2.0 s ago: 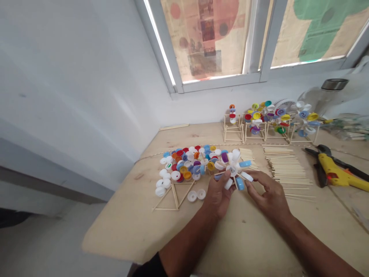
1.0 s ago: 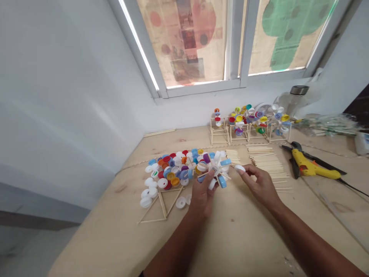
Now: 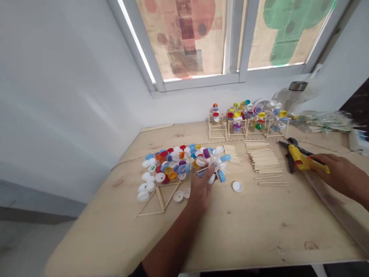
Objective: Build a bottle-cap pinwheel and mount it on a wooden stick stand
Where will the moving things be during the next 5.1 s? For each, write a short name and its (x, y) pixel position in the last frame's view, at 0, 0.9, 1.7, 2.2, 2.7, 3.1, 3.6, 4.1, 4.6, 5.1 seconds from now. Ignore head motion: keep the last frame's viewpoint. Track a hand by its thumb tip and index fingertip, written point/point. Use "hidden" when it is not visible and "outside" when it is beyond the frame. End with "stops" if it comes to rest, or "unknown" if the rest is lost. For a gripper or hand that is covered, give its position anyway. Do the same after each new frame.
yellow hot glue gun: (304, 161) (316, 146) (268, 181) (266, 181) (267, 182) (267, 182) (267, 182) (267, 181) (277, 177) (268, 183)
left hand: (214, 167)/(209, 165) (214, 166)/(209, 167) (219, 170)/(213, 167) (223, 172)/(216, 167) (223, 173)/(217, 168) (223, 172)/(216, 167) (223, 172)/(216, 167) (223, 172)/(217, 167) (221, 171)/(214, 169) (218, 169)/(213, 168)
right hand: (310, 167)/(309, 158) (309, 146)/(301, 154) (260, 184)/(259, 191) (256, 186)/(260, 196) (256, 187)/(262, 193) (256, 189)/(262, 196) (258, 185)/(265, 196) (257, 186)/(264, 196) (264, 179)/(269, 194) (258, 189)/(261, 195)

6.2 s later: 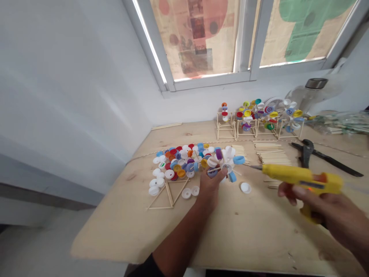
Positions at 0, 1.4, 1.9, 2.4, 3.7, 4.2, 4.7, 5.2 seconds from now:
white bottle cap: (246, 188) (246, 188) (246, 188) (243, 187) (239, 168) (233, 167) (235, 169) (236, 170)

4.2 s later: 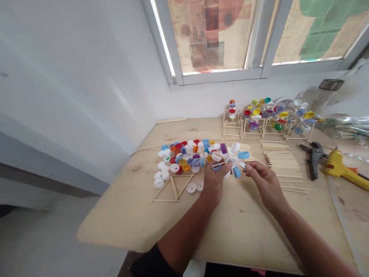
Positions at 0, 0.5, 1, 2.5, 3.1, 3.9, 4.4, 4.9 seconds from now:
bottle-cap pinwheel: (230, 161) (231, 161) (232, 161) (233, 162) (233, 162) (231, 161) (237, 164) (241, 167)
left hand: (232, 163)/(226, 162) (232, 163)/(225, 162) (233, 164)/(227, 163) (234, 165)/(229, 164) (235, 165)/(230, 164) (232, 164)/(227, 163) (241, 170)/(235, 165) (247, 173)/(241, 167)
right hand: (245, 166)/(242, 169) (242, 173)/(240, 168) (243, 174)/(241, 170) (247, 176)/(242, 171) stops

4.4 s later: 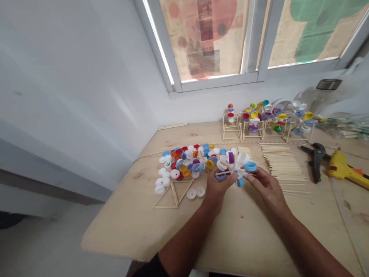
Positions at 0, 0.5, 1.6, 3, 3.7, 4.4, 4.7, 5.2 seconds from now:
bottle-cap pinwheel: (235, 168) (239, 172) (244, 171) (243, 176) stops
left hand: (239, 174)/(234, 169) (245, 178)/(239, 171) (247, 185)/(242, 174) (241, 182)/(238, 180) (244, 182)/(240, 181) (242, 181)/(239, 179) (242, 181)/(236, 181) (243, 182)/(237, 182)
right hand: (246, 176)/(242, 169) (246, 178)/(242, 174) (253, 171)/(245, 173) (254, 175)/(246, 176) (253, 175)/(246, 178) (256, 170)/(247, 174) (270, 162)/(263, 166) (317, 177)/(312, 177)

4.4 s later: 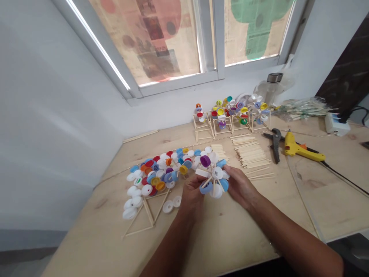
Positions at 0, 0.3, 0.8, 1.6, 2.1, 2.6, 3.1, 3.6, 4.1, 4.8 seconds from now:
right hand: (224, 167)/(217, 172) (237, 155)/(232, 160) (274, 161)/(272, 160) (266, 163)/(259, 157) (262, 171)/(255, 164) (268, 177)/(259, 169) (273, 159)/(266, 155) (255, 143)/(254, 146) (250, 143)/(251, 146) (249, 143)/(250, 146)

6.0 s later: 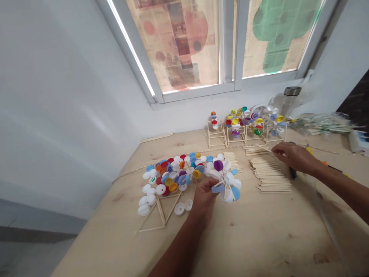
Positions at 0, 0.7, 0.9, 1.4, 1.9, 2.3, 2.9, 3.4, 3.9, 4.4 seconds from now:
thin wooden stick: hidden hidden hidden hidden hidden (253, 144) (254, 138) (262, 148) (267, 159) (242, 181)
right hand: (276, 154)/(273, 155) (271, 153)/(271, 158) (267, 153)/(268, 157) (259, 151)/(260, 154) (256, 151)/(257, 153) (256, 151)/(256, 154) (257, 146)/(253, 146) (263, 146)/(266, 148) (260, 154)/(260, 154) (247, 183)/(238, 187)

